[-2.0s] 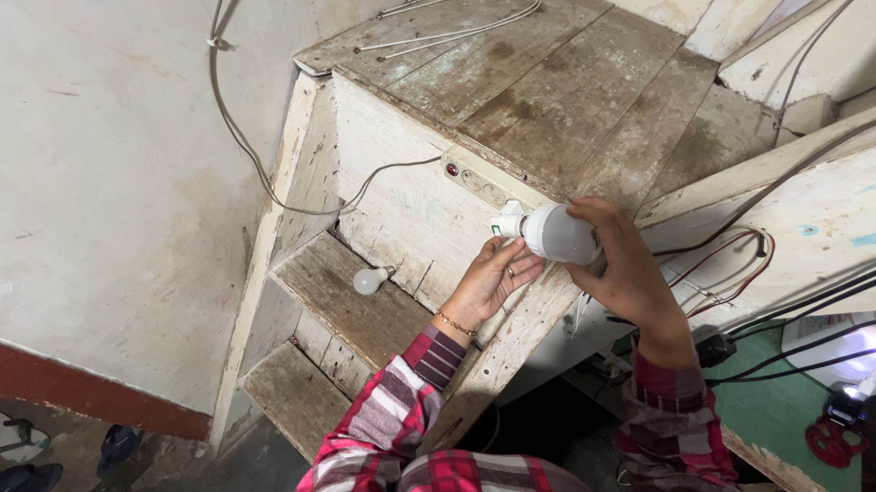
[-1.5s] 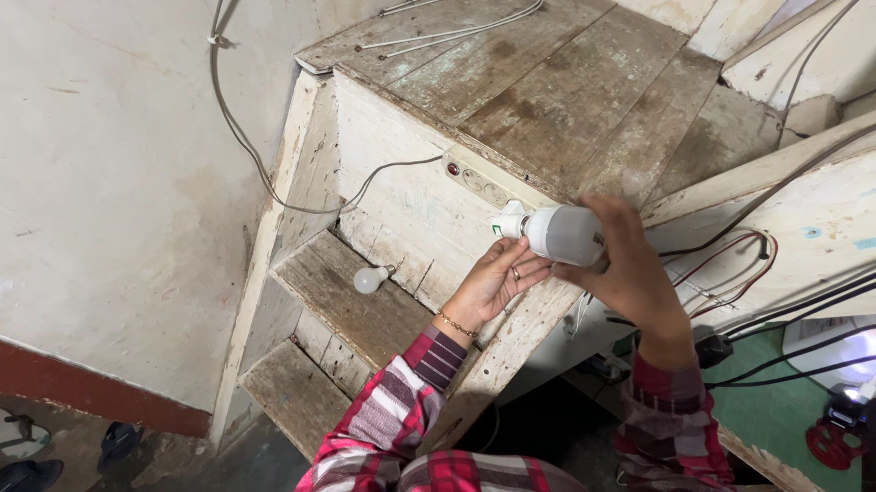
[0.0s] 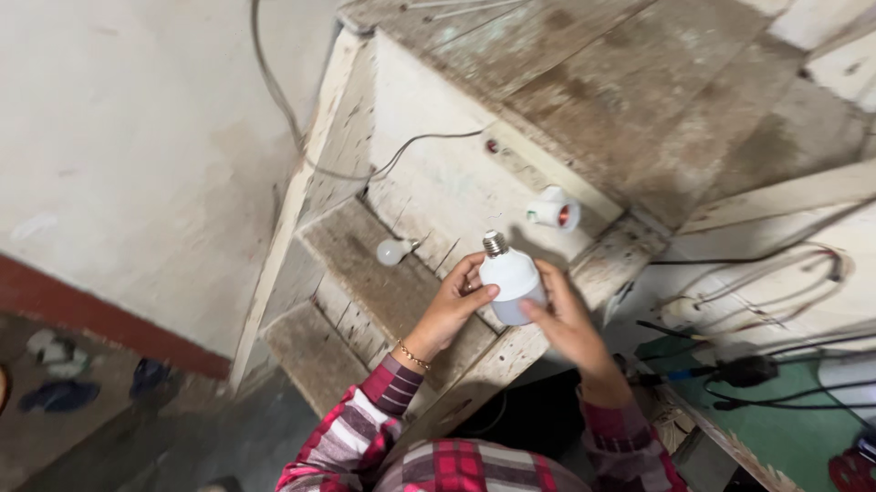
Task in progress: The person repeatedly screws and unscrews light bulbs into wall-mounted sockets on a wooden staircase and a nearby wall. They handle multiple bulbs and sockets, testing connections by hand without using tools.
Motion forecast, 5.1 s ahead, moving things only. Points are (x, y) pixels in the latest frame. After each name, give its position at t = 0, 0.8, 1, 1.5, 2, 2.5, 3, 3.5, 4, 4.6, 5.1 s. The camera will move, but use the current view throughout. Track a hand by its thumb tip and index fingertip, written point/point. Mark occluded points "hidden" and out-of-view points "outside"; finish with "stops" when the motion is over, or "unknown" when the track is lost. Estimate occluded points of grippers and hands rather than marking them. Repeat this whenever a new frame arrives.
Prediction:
large cylindrical white LED bulb: (511, 283) (433, 276) (439, 273) stops
small round white LED bulb: (394, 250) (394, 250) (394, 250) (394, 250) (387, 252) (403, 230) (483, 260) (626, 239) (609, 226) stops
left hand: (496, 289)/(494, 258) (424, 287)/(423, 279) (430, 286)/(429, 276) (414, 286)/(411, 280) (373, 265)/(378, 264) (383, 258)/(387, 257) (454, 262)/(457, 250) (531, 229)/(524, 208) (539, 207)/(544, 205) stops
right hand: (523, 298)/(524, 263) (419, 279)/(439, 264) (425, 275)/(450, 259) (428, 265)/(442, 246) (395, 267)/(382, 234) (394, 239)/(408, 212) (481, 282)/(496, 238) (613, 267)/(652, 221) (597, 249)/(628, 200) (596, 237)/(634, 195) (600, 248)/(634, 201)

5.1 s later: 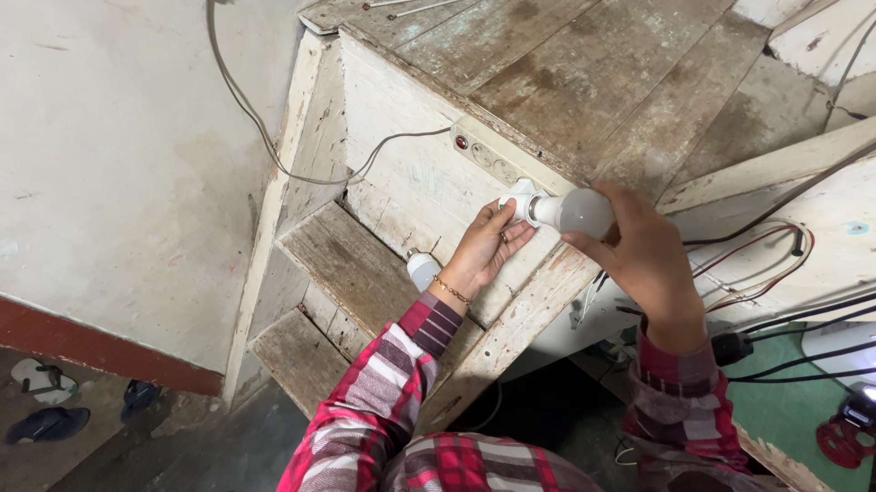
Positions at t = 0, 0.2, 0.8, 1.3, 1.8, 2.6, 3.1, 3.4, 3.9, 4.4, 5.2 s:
right hand: (565, 239)/(596, 190) (560, 225)/(581, 181) (567, 220)/(587, 175) (568, 225)/(603, 218) (568, 218)/(592, 196) (564, 248)/(580, 186) (562, 220)/(592, 176) (553, 241)/(569, 187) (556, 246)/(565, 190) (548, 240)/(566, 188) (548, 235)/(575, 188)

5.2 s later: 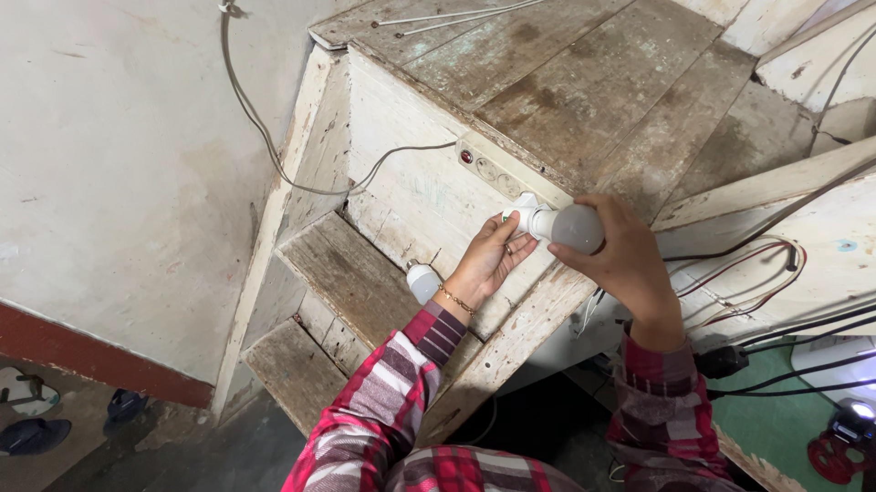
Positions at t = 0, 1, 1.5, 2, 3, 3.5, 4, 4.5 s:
left hand: (514, 214)/(519, 217) (514, 215)/(517, 210) (523, 227)/(529, 235) (525, 221)/(536, 231) (525, 221)/(536, 231) (527, 221)/(536, 230) (525, 221)/(536, 230) (537, 224)/(535, 232)
right hand: (552, 248)/(578, 203) (550, 248)/(574, 200) (565, 228)/(595, 202) (556, 228)/(583, 203) (557, 227)/(582, 201) (557, 232)/(582, 201) (551, 255)/(581, 197) (560, 255)/(575, 200)

